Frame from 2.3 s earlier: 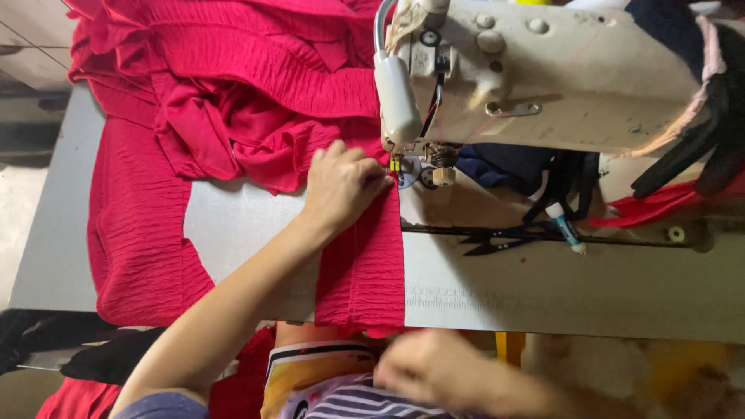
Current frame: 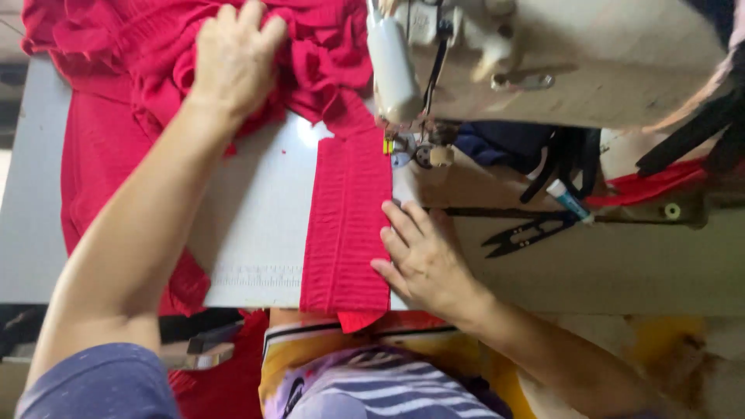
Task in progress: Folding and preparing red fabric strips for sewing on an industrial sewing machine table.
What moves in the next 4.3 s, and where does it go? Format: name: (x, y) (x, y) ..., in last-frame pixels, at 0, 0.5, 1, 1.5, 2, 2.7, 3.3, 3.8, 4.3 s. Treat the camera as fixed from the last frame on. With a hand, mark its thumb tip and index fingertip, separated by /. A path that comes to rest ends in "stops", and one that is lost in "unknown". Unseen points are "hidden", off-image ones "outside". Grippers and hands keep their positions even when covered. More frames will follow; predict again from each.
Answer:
red ruched fabric strip: (349, 227) (351, 204) (346, 202) (342, 220) (345, 219) (347, 266) (340, 272) (341, 242) (341, 242)
heap of red fabric: (221, 64) (216, 60) (209, 55) stops
right hand: (371, 262)/(381, 232) (374, 229)/(384, 190) (418, 226)/(430, 205) (514, 240)/(513, 234) (365, 325)/(363, 317) outside (378, 417)/(364, 395) (388, 315)/(383, 317) (397, 311)/(400, 311)

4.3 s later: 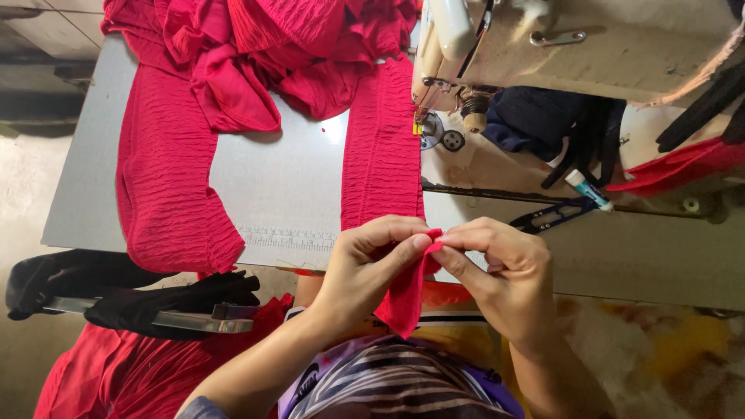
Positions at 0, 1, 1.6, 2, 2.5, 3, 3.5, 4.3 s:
red ruched fabric strip: (382, 192) (329, 244) (332, 228) (339, 227) (325, 200) (313, 190) (307, 192) (382, 173)
left hand: (433, 240)/(441, 235) outside unknown
right hand: (434, 247)/(437, 247) (329, 334)/(331, 319) (374, 194)/(363, 188) (383, 189)/(380, 186) (361, 214)/(371, 199) (338, 210)/(356, 189) (335, 178)/(341, 180) (411, 233)/(402, 226)

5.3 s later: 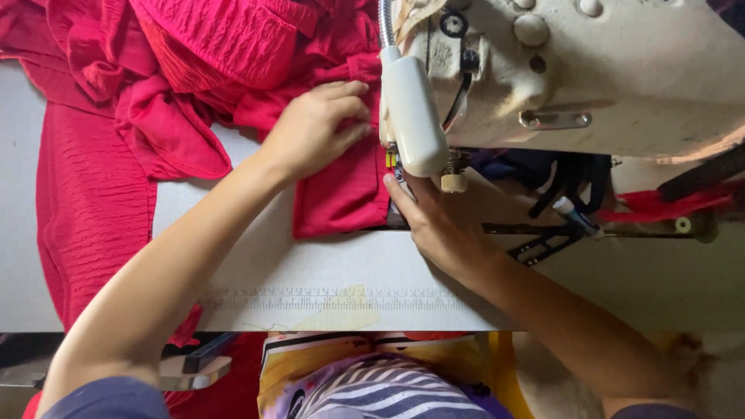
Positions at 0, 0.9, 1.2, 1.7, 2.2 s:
red ruched fabric strip: (343, 180) (353, 188) (349, 182) (356, 217) (359, 202)
left hand: (365, 144)/(365, 136) (373, 240)/(367, 233) (368, 197)/(362, 188) (379, 306)/(380, 299) (389, 271)/(385, 256)
right hand: (421, 202)/(394, 180) (387, 272)/(386, 237) (386, 229)/(383, 198) (392, 305)/(381, 293) (391, 315)/(388, 309)

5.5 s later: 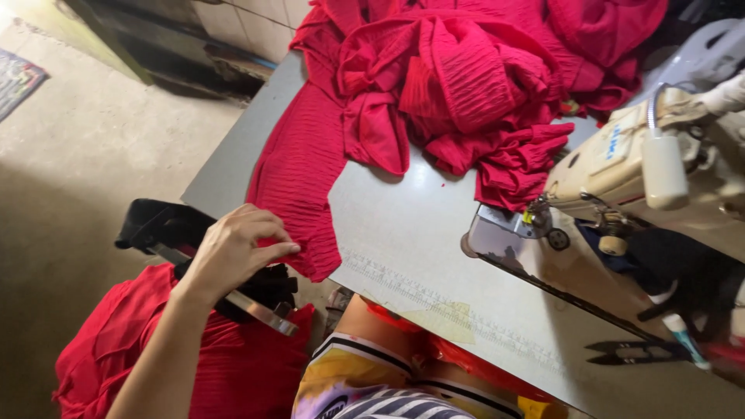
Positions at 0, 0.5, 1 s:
red ruched fabric strip: (303, 180) (369, 178) (389, 255)
left hand: (297, 246)/(287, 249) (364, 274)/(368, 265) (437, 306)/(439, 266)

